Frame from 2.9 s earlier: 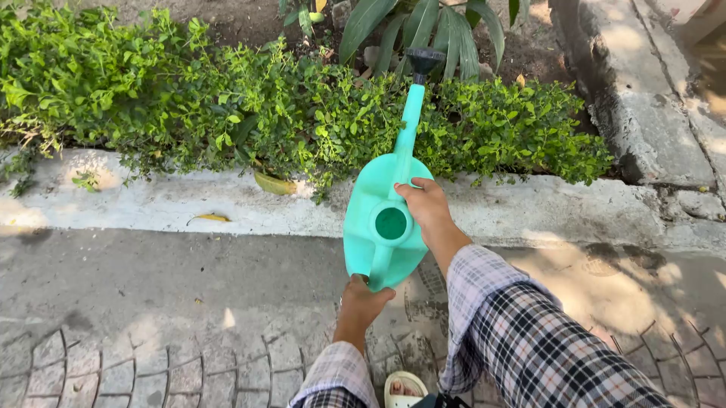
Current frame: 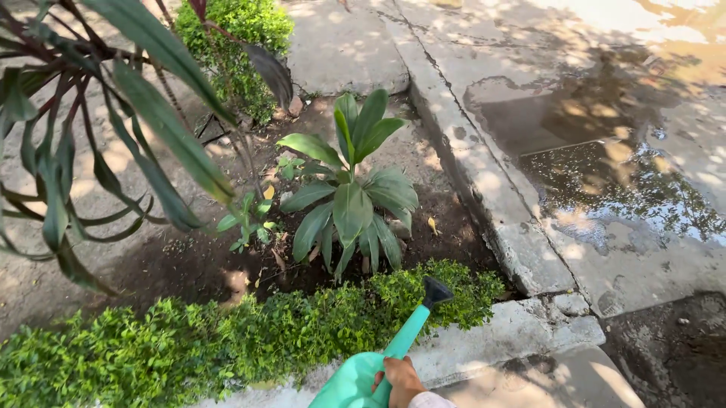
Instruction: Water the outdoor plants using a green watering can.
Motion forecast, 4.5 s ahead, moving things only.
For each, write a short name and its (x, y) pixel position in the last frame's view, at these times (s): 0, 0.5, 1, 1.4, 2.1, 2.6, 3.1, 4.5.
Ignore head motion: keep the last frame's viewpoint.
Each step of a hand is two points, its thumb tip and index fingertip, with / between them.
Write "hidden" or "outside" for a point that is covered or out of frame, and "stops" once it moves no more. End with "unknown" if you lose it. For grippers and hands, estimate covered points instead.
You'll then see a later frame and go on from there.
green watering can: (357, 388) (381, 378) (327, 383) (334, 358) (334, 334) (338, 335) (349, 297) (288, 291)
right hand: (388, 360)/(391, 359) (409, 344)/(410, 345) (383, 357)/(382, 362) (401, 331)/(394, 332) (397, 311)/(395, 317) (401, 292)/(398, 300) (402, 263)/(402, 269) (354, 294)/(350, 302)

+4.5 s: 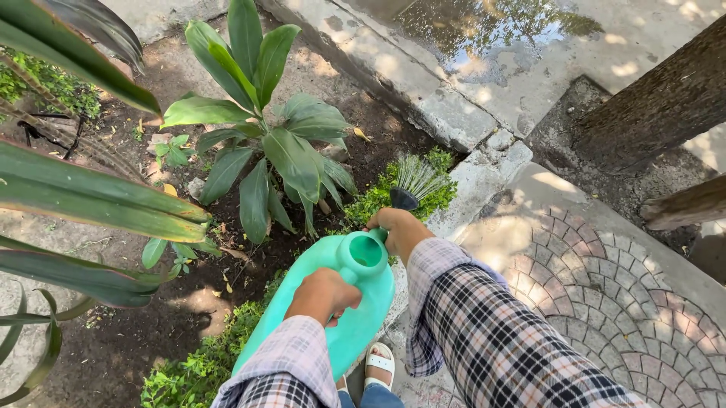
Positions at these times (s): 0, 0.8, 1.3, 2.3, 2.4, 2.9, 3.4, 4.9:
green watering can: (340, 278) (358, 293) (358, 306) (335, 317) (327, 314) (308, 319) (310, 313) (283, 204)
left hand: (354, 304)/(342, 307) (376, 325)/(363, 329) (374, 344)/(364, 348) (330, 364)/(324, 358) (324, 365)/(316, 358) (309, 368)/(298, 366) (317, 359)/(305, 352) (313, 225)/(310, 233)
right hand: (367, 224)/(370, 233) (371, 240)/(372, 243) (370, 252)/(371, 255) (355, 265)/(355, 269) (350, 264)/(350, 268) (326, 263)/(331, 262) (320, 260)/(325, 259) (276, 157)/(290, 140)

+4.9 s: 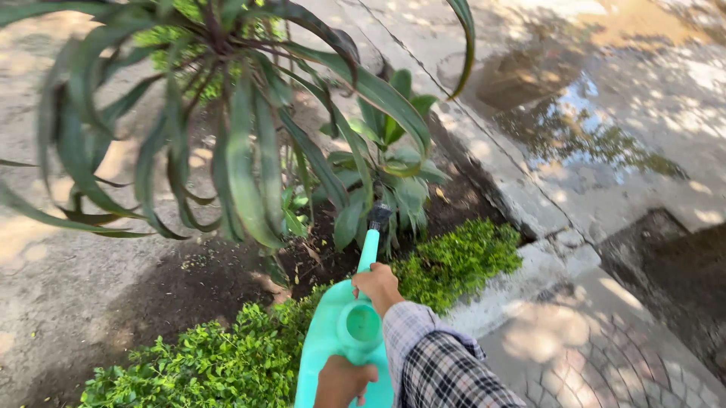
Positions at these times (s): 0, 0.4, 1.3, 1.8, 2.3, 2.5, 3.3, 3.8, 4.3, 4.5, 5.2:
green watering can: (348, 332) (375, 255) (329, 201) (316, 194) (307, 173) (297, 171) (238, 169) (235, 166) (228, 187) (232, 186) (264, 164)
left hand: (373, 374)/(365, 381) (398, 286)/(386, 288) (339, 223)/(337, 227) unknown
right hand: (358, 280)/(374, 265) (370, 214)/(372, 218) (316, 170)/(320, 170) (313, 169)/(316, 168) (289, 158)/(293, 159) (277, 161)/(280, 161) (230, 156)/(234, 153) (226, 155)/(228, 152) (227, 168)/(229, 165) (229, 172)/(230, 168) (249, 158)/(250, 157)

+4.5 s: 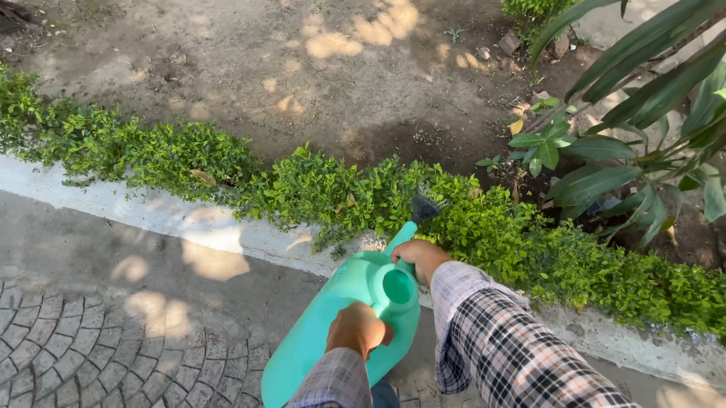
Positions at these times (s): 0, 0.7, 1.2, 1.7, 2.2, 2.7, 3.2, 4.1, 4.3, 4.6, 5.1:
green watering can: (365, 299) (418, 310) (405, 309) (409, 267) (394, 203) (341, 158) (330, 171) (309, 187) (304, 184) (293, 188) (296, 196)
left hand: (387, 342)/(374, 335) (448, 350)/(436, 352) (427, 355)/(409, 343) (439, 299)/(428, 300) (422, 217)/(409, 216) (352, 156)/(349, 161) (334, 174)/(329, 174) (302, 213)/(296, 210) (296, 203)/(291, 200) (281, 201)/(278, 199) (279, 222)/(275, 213)
right hand: (392, 260)/(396, 260) (422, 267)/(423, 268) (415, 268)/(417, 270) (416, 219)/(418, 222) (406, 162)/(406, 166) (364, 128)/(366, 130) (373, 145)/(373, 150) (354, 164)/(352, 167) (351, 166)/(349, 169) (340, 174)/(340, 176) (343, 183)/(343, 186)

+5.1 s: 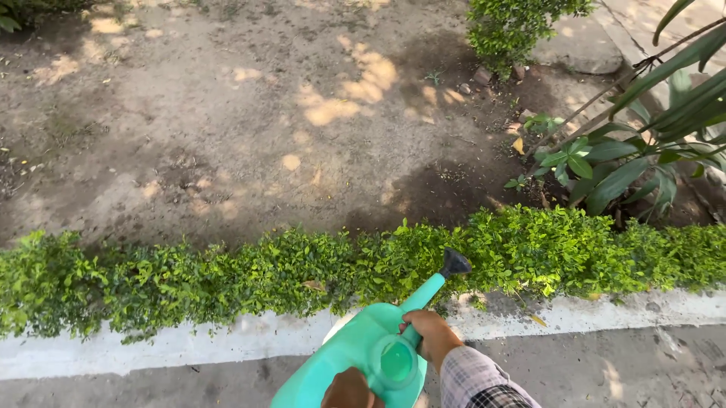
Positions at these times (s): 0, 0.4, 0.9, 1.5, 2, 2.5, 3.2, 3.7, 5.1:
green watering can: (370, 357) (360, 357) (368, 351) (370, 337) (327, 328) (334, 302) (396, 292) (375, 256) (420, 163)
left hand: outside/(362, 393) (356, 398)/(347, 383) unknown
right hand: (404, 315)/(404, 316) (397, 324)/(397, 326) (404, 322)/(403, 323) (403, 299)/(403, 301) (385, 300)/(386, 302) (381, 264)/(382, 268) (410, 246)/(409, 250) (383, 214)/(382, 218) (417, 129)/(417, 134)

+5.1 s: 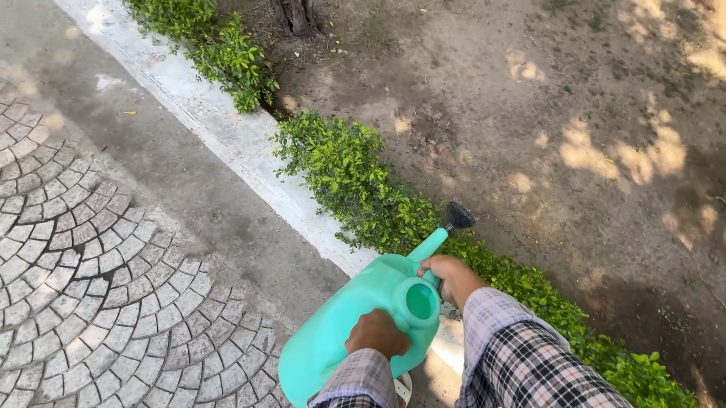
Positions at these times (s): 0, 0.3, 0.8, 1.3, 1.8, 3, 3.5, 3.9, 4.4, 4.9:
green watering can: (380, 312) (371, 284) (367, 259) (354, 221) (348, 217) (341, 168) (341, 161) (317, 155) (303, 142) (296, 117)
left hand: (399, 351)/(389, 334) (393, 315)/(383, 301) (391, 279)/(379, 268) (376, 234)/(367, 233) (366, 229)/(358, 228) (357, 173)/(349, 172) (351, 166)/(343, 164) (321, 161)/(316, 159) (308, 146)/(302, 142) (298, 114)/(295, 113)
right hand: (421, 262)/(418, 266) (415, 238)/(412, 243) (401, 215)/(398, 217) (378, 183)/(376, 186) (377, 177)/(375, 179) (367, 136)/(366, 138) (373, 131)/(371, 134) (359, 129)/(357, 133) (348, 117)/(346, 119) (339, 96)/(337, 100)

